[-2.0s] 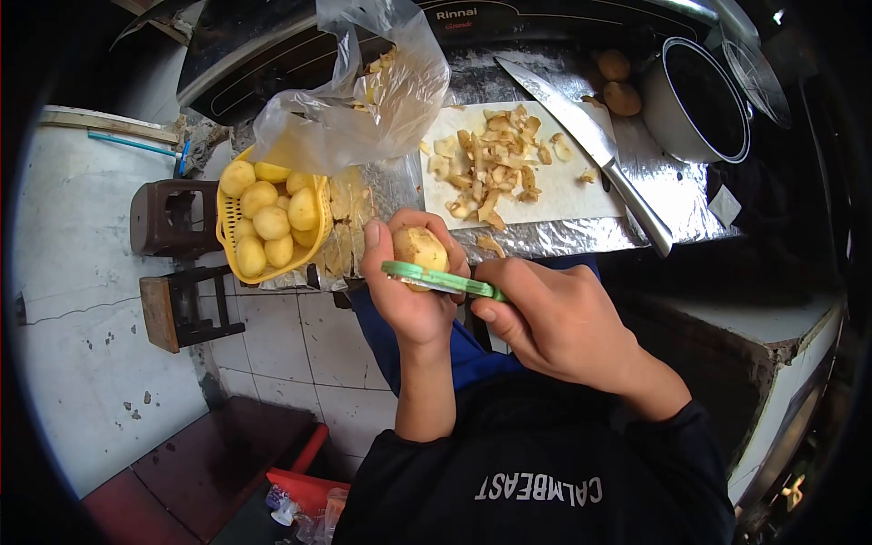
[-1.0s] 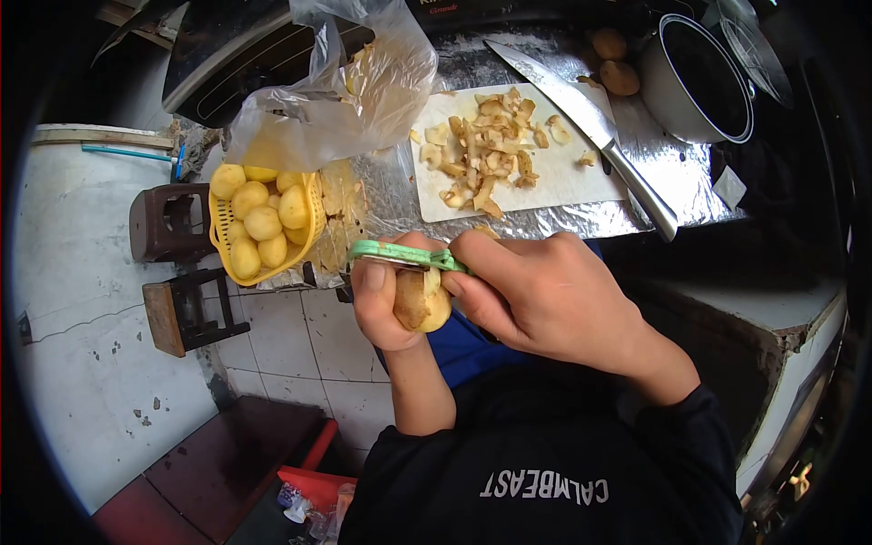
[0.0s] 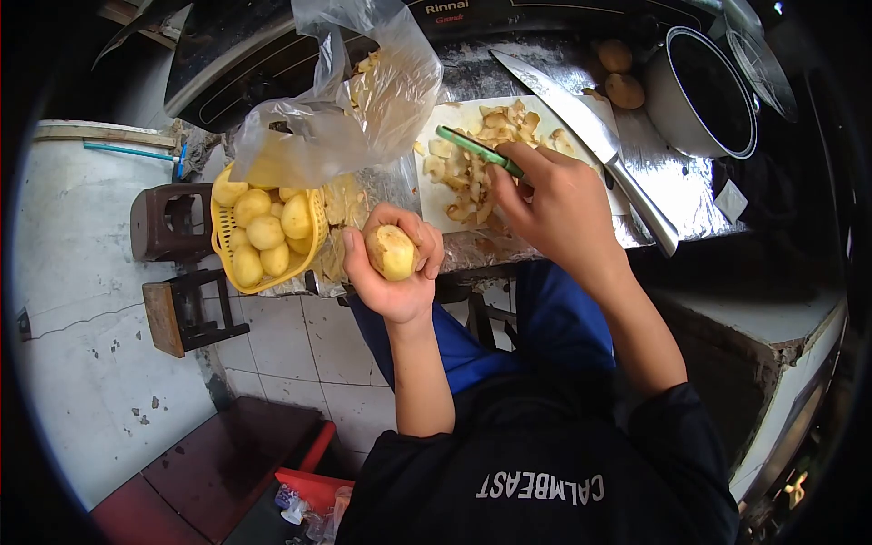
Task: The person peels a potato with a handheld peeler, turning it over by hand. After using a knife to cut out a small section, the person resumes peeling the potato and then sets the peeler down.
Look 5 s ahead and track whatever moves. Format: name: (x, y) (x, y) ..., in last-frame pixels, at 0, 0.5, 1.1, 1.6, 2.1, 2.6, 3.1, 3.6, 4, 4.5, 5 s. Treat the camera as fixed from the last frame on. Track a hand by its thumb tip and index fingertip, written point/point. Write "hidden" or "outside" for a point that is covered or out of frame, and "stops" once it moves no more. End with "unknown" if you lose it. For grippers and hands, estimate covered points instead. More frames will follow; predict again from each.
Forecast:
green handheld peeler: (488, 153) (478, 180) (461, 237) (438, 287) (433, 280) (457, 182) (450, 257) (469, 148) (462, 199) (449, 205) (423, 257)
small partly peeled potato: (391, 252) (395, 250) (418, 263) (426, 277) (386, 301) (426, 232) (420, 233) (436, 246) (439, 229) (426, 238) (403, 270)
left hand: (335, 230)/(409, 238) (343, 233)/(413, 232) (357, 248)/(422, 230) (369, 262)/(425, 240) (345, 281)/(412, 258) (378, 215)/(430, 206) (385, 210)/(436, 213) (403, 212)/(451, 230) (378, 196)/(443, 193) (380, 231)/(411, 196) (357, 266)/(405, 220)
right hand: (494, 175)/(515, 170) (464, 230)/(499, 201) (472, 295)/(477, 243) (470, 311)/(490, 296) (462, 305)/(492, 295) (457, 226)/(483, 215) (471, 269)/(499, 250) (478, 176)/(511, 172) (467, 229)/(501, 207) (463, 243)/(488, 243) (442, 282)/(474, 275)

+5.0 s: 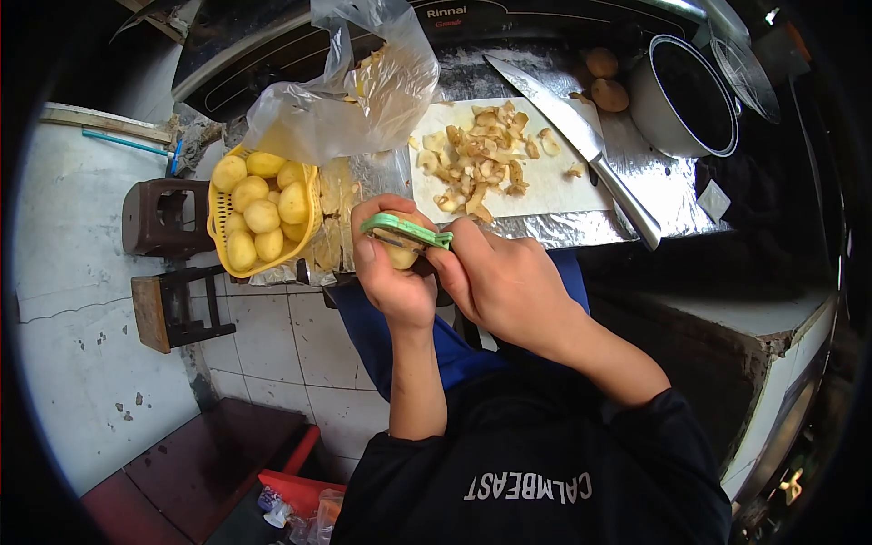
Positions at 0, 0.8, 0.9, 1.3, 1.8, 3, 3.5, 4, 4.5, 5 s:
green handheld peeler: (416, 233) (399, 221) (407, 220) (417, 200) (450, 153) (430, 176) (472, 126) (453, 178) (428, 234) (432, 220)
small partly peeled potato: (396, 245) (376, 250) (379, 249) (412, 252) (426, 206) (427, 228) (405, 206) (435, 203) (417, 220) (425, 236)
left hand: (354, 238)/(400, 200) (329, 250)/(373, 204) (339, 246)/(384, 207) (358, 243)/(402, 173) (400, 189)/(420, 141) (389, 218)/(422, 193) (371, 194)/(402, 138) (385, 194)/(426, 149) (367, 199)/(429, 205) (386, 209)/(433, 214)
right hand: (433, 257)/(464, 252) (424, 250)/(456, 246) (428, 246)/(459, 242) (440, 232)/(469, 230) (445, 179)/(472, 182) (442, 203)/(472, 208) (461, 162)/(498, 158) (432, 241)/(457, 192) (448, 249)/(477, 236) (450, 238)/(488, 228)

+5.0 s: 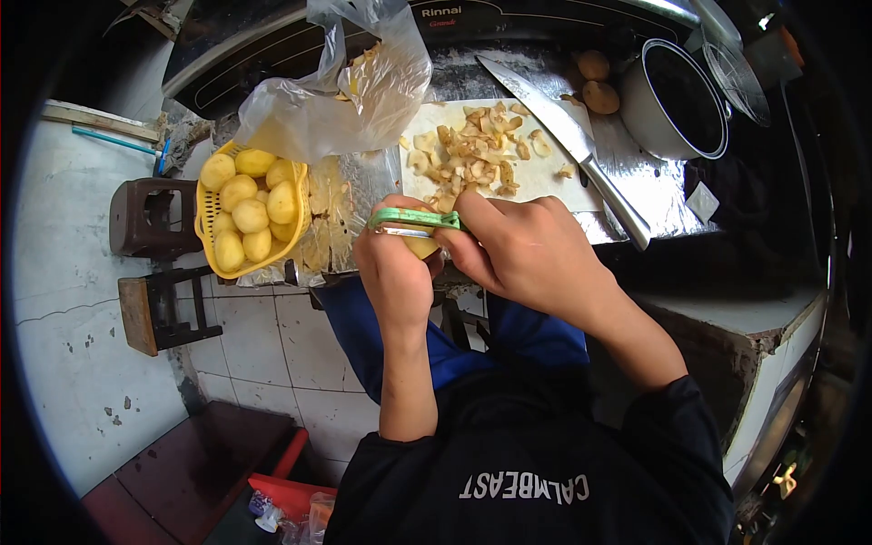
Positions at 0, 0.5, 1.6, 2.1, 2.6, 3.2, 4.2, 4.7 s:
green handheld peeler: (425, 219) (460, 134) (450, 162) (460, 156) (461, 141) (461, 155) (408, 202) (444, 149)
small partly peeled potato: (417, 236) (434, 221) (427, 223) (412, 207) (403, 219) (438, 206) (403, 236) (411, 237)
left hand: (378, 209)/(425, 214) (394, 186)/(447, 205) (379, 199)/(430, 193) (374, 185)/(416, 185) (354, 201)/(411, 182) (383, 187)/(452, 179) (374, 232)/(394, 208) (378, 235)/(411, 211)
right hand: (443, 238)/(481, 228) (453, 162)/(485, 168) (462, 191)/(489, 197) (470, 182)/(498, 192) (471, 163)/(487, 185) (442, 209)/(464, 199) (427, 231)/(464, 232) (457, 176)/(486, 180)

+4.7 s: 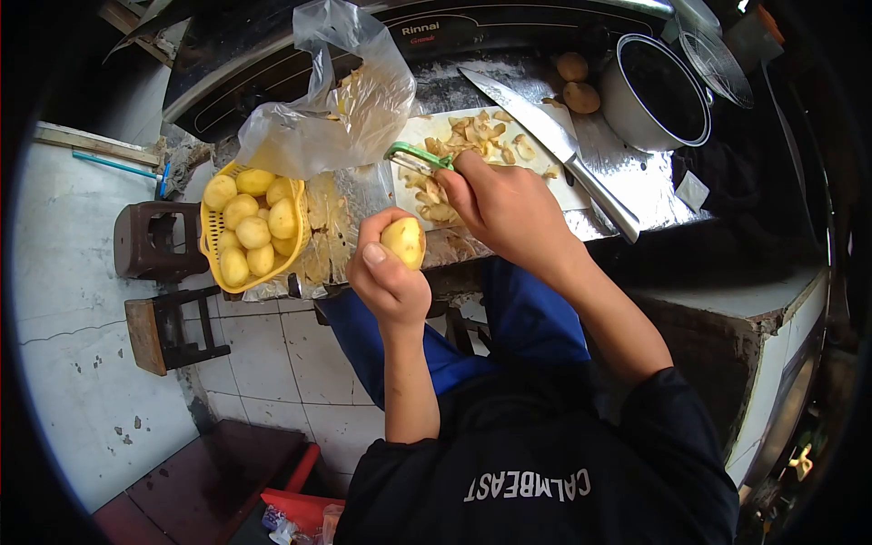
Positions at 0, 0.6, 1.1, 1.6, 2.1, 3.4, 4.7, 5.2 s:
green handheld peeler: (428, 159) (412, 222) (465, 141) (420, 222) (462, 141) (430, 254) (443, 192) (395, 255)
small partly peeled potato: (402, 243) (405, 244) (402, 210) (408, 221) (409, 238) (411, 254) (409, 219) (374, 244)
left hand: (370, 241)/(401, 219) (390, 240)/(398, 219) (354, 204)/(412, 188) (378, 219)/(422, 203) (381, 230)/(416, 218) (448, 268)/(416, 224) (364, 231)/(402, 183) (320, 262)/(366, 209)
right hand: (442, 183)/(470, 185) (427, 238)/(463, 242) (455, 175)/(490, 173) (433, 238)/(472, 233) (455, 173)/(490, 164) (445, 273)/(485, 261) (425, 246)/(460, 216) (413, 281)/(446, 271)

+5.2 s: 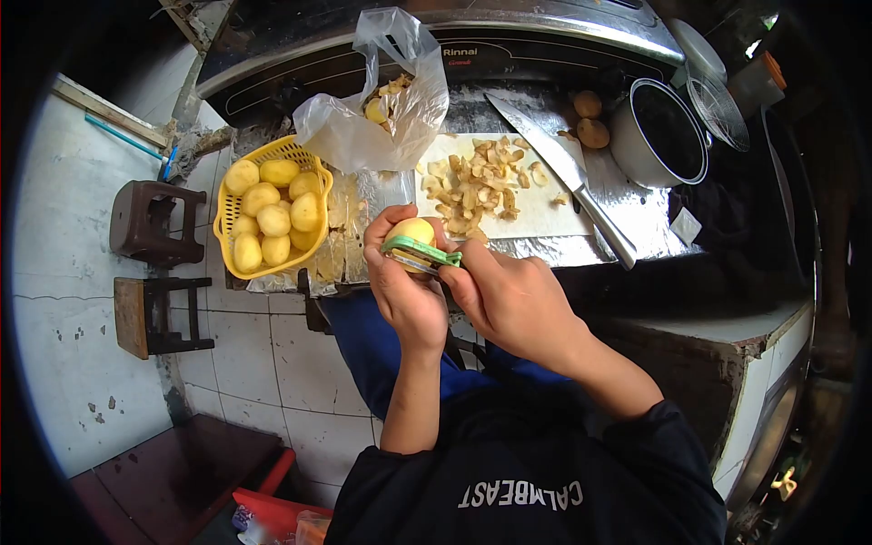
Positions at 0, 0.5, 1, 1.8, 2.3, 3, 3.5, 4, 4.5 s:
green handheld peeler: (428, 253) (390, 273) (400, 257) (400, 244) (395, 254) (472, 161) (400, 255) (456, 160) (526, 183)
small partly peeled potato: (410, 241) (381, 267) (371, 278) (381, 236) (380, 245) (366, 243) (383, 249) (378, 252) (254, 213)
left hand: (359, 250)/(404, 209) (351, 267)/(372, 242) (332, 272)/(368, 249) (356, 230)/(380, 210) (349, 244)/(385, 219) (337, 232)/(373, 219) (347, 240)/(391, 231) (342, 246)/(383, 231) (261, 207)/(247, 200)
right hand: (444, 279)/(473, 273) (413, 295)/(448, 292) (418, 281)/(451, 278) (417, 261)/(449, 258) (410, 274)/(446, 268) (460, 192)/(497, 190) (411, 270)/(454, 261) (449, 194)/(490, 190) (516, 209)/(545, 206)

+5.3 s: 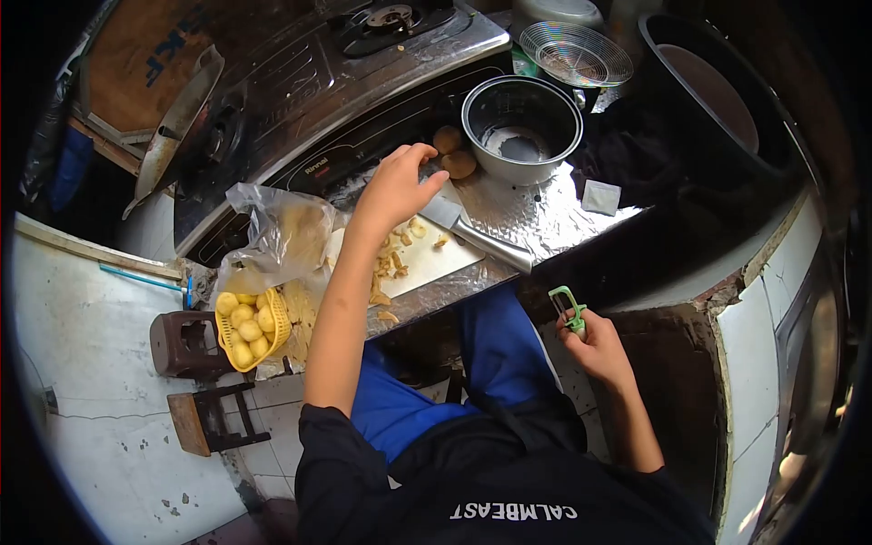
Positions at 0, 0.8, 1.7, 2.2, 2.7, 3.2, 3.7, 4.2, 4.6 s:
green handheld peeler: (570, 311) (493, 307) (294, 339) (292, 332) (291, 328) (316, 254) (324, 265) (288, 330) (276, 331)
brown potato: (459, 165) (359, 253) (305, 318) (311, 335) (305, 344) (321, 288) (324, 294) (295, 318) (294, 326)
left hand: (442, 176)/(431, 157) (333, 245)/(367, 231) (278, 336)/(289, 310) (272, 343)/(290, 317) (267, 349)/(285, 323) (290, 290)/(313, 275) (283, 293)/(311, 274) (245, 328)/(277, 301) (248, 341)/(271, 311)
right hand: (565, 331)/(562, 322) (503, 326)/(512, 324) (315, 355)/(329, 347) (313, 350)/(327, 341) (315, 343)/(328, 335) (329, 271)/(345, 274) (314, 316)/(325, 282) (302, 347)/(323, 333) (290, 354)/(315, 342)

